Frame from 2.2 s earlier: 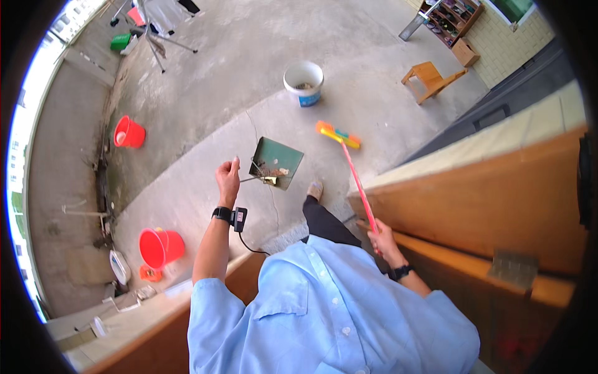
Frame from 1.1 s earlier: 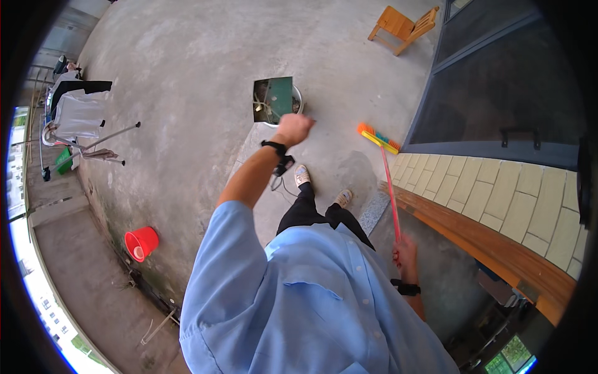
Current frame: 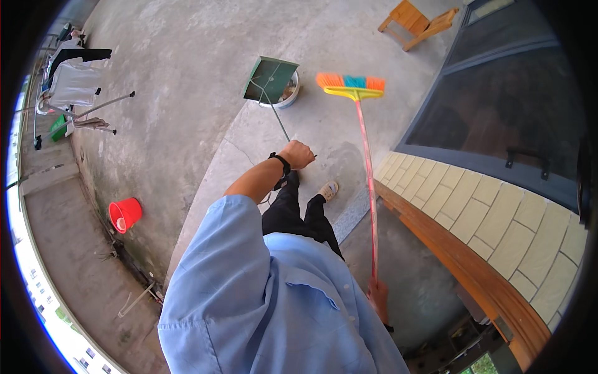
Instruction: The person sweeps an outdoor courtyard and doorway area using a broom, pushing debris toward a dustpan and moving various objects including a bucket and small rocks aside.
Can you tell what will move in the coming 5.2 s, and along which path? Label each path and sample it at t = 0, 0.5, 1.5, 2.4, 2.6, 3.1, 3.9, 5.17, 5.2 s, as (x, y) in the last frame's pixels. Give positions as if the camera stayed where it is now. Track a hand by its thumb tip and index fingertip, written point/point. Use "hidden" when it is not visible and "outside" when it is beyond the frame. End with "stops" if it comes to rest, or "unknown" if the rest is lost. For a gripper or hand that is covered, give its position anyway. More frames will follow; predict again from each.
broom with orange bristles and pink handle: (369, 164) (339, 150) (334, 156) (344, 142) (342, 113) (323, 73) (345, 125) (299, 173) (290, 174)
green long-handled dustpan: (270, 81) (258, 81) (264, 69) (261, 71) (242, 81) (220, 118) (238, 123) (245, 135) (245, 135)
left hand: (310, 160)/(304, 160) (284, 109)/(267, 107) (259, 58)/(244, 61) (270, 76)/(256, 77) (228, 65)/(215, 74) (165, 104)/(165, 122) (221, 126)/(218, 134) (246, 144)/(244, 149) (247, 144)/(246, 149)
right hand: (372, 279)/(371, 289) (374, 274)/(379, 281) (365, 271)/(371, 277) (366, 257)/(367, 266) (363, 206)/(363, 213) (353, 122)/(353, 127) (363, 195)/(356, 198) (311, 235)/(307, 238) (306, 239)/(302, 242)

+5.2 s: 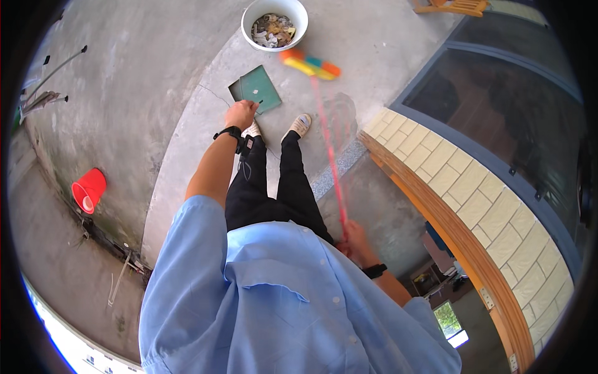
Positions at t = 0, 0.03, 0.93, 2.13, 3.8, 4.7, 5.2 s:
broom with orange bristles and pink handle: (329, 145) (318, 145) (324, 167) (214, 189) (124, 193) (78, 149) (68, 184)
green long-handled dustpan: (254, 91) (254, 90) (258, 103) (190, 131) (153, 247) (163, 242) (127, 232)
left hand: (256, 105)/(251, 109) (258, 105)/(253, 109) (264, 111)/(260, 113) (183, 144)/(185, 145) (165, 264)/(176, 263) (178, 269)/(182, 266) (144, 265)/(147, 262)
right hand: (350, 220)/(342, 221) (344, 225)/(336, 226) (370, 247)/(364, 251) (277, 263)/(271, 264) (151, 182)/(160, 179) (50, 132)/(49, 116) (61, 161)/(61, 152)

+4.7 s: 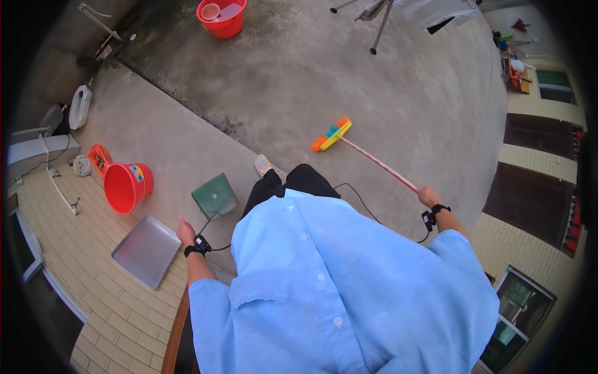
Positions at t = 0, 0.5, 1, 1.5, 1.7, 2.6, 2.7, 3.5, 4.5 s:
broom with orange bristles and pink handle: (367, 155) (321, 60) (392, 104) (412, 111) (405, 85) (437, 155) (443, 155) (420, 124) (446, 136)
green long-handled dustpan: (215, 196) (224, 133) (264, 82) (318, 51) (344, 49) (415, 87) (418, 91) (413, 97) (422, 94)
left hand: (180, 215)/(189, 224) (181, 162)/(188, 172) (218, 77)/(221, 88) (285, 35)/(283, 44) (317, 23)/(312, 31) (411, 77)/(405, 77) (413, 86)/(408, 85) (413, 98)/(409, 97) (419, 80)/(412, 77)
right hand: (415, 190)/(421, 195) (365, 100)/(372, 112) (428, 145)/(432, 155) (431, 164)/(430, 176) (419, 130)/(417, 140) (446, 204)/(441, 213) (445, 196)/(443, 202) (430, 166)/(431, 170) (433, 171)/(427, 175)

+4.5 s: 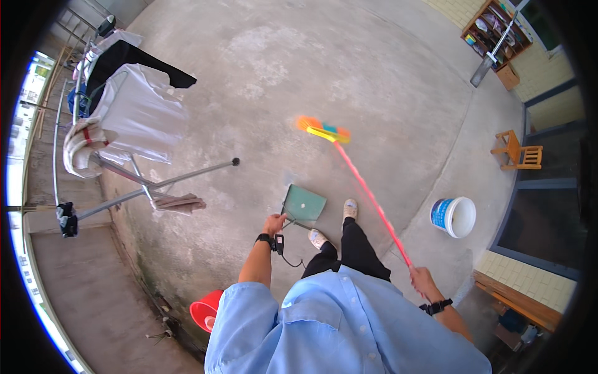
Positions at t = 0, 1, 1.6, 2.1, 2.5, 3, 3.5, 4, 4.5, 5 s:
broom with orange bristles and pink handle: (364, 186) (304, 34) outside outside outside outside outside outside outside outside
green long-handled dustpan: (303, 204) (254, 129) (232, 40) outside outside outside outside outside outside outside
left hand: (285, 216)/(283, 222) (215, 144)/(218, 153) (201, 47)/(202, 50) outside/(193, 1) outside outside outside outside outside outside
right hand: (410, 268)/(411, 281) (363, 33)/(370, 36) (345, 2)/(348, 3) outside outside outside outside outside outside outside

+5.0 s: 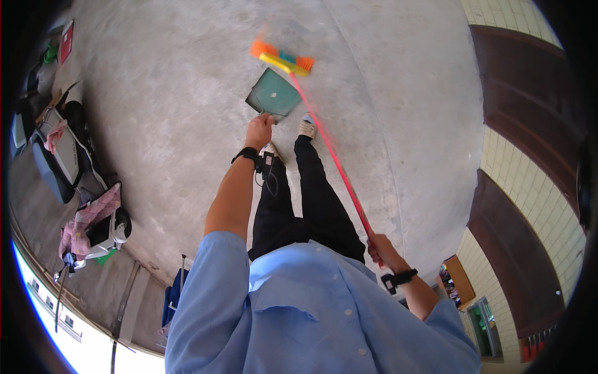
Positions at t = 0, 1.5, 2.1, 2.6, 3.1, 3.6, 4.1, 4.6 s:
broom with orange bristles and pink handle: (327, 140) (357, 218) (326, 225) (318, 212) (337, 199) (279, 213) (286, 175) (272, 179)
green long-handled dustpan: (273, 95) (292, 135) (306, 143) (305, 145) (282, 143) (250, 140) (239, 139) (225, 139)
left hand: (272, 116)/(272, 120) (288, 152)/(284, 152) (304, 159)/(301, 157) (301, 161)/(299, 159) (276, 158)/(274, 157) (245, 150)/(247, 147) (236, 151)/(240, 149) (213, 150)/(214, 150)
right hand: (373, 230)/(374, 247) (334, 286)/(326, 296) (317, 303)/(311, 312) (313, 286)/(308, 297) (329, 275)/(323, 286) (303, 291)/(300, 302) (305, 249)/(304, 262) (307, 274)/(305, 285)

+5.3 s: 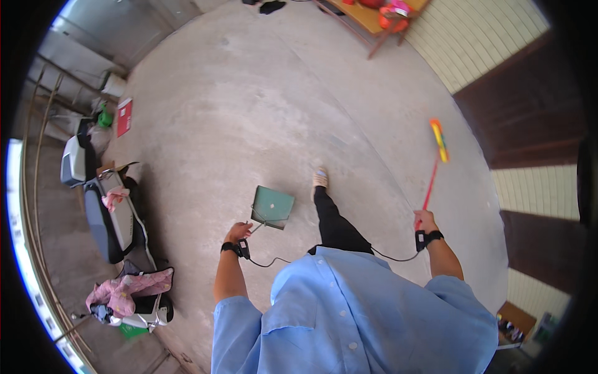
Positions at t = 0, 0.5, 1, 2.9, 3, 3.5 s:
broom with orange bristles and pink handle: (432, 181) (364, 110) (240, 41) outside outside outside
green long-handled dustpan: (272, 208) (233, 170) (192, 111) (121, 30) (117, 30) (119, 24)
stainless steel door: (140, 21) (140, 21) (140, 21) (140, 21) (140, 21) (118, 8)
left hand: (251, 223)/(249, 228) (207, 193)/(206, 200) (164, 128)/(164, 136) (102, 42)/(104, 41) (98, 40)/(100, 40) (97, 35)/(99, 34)
right hand: (414, 210)/(415, 217) (383, 168)/(388, 170) (282, 49)/(287, 47) outside outside outside

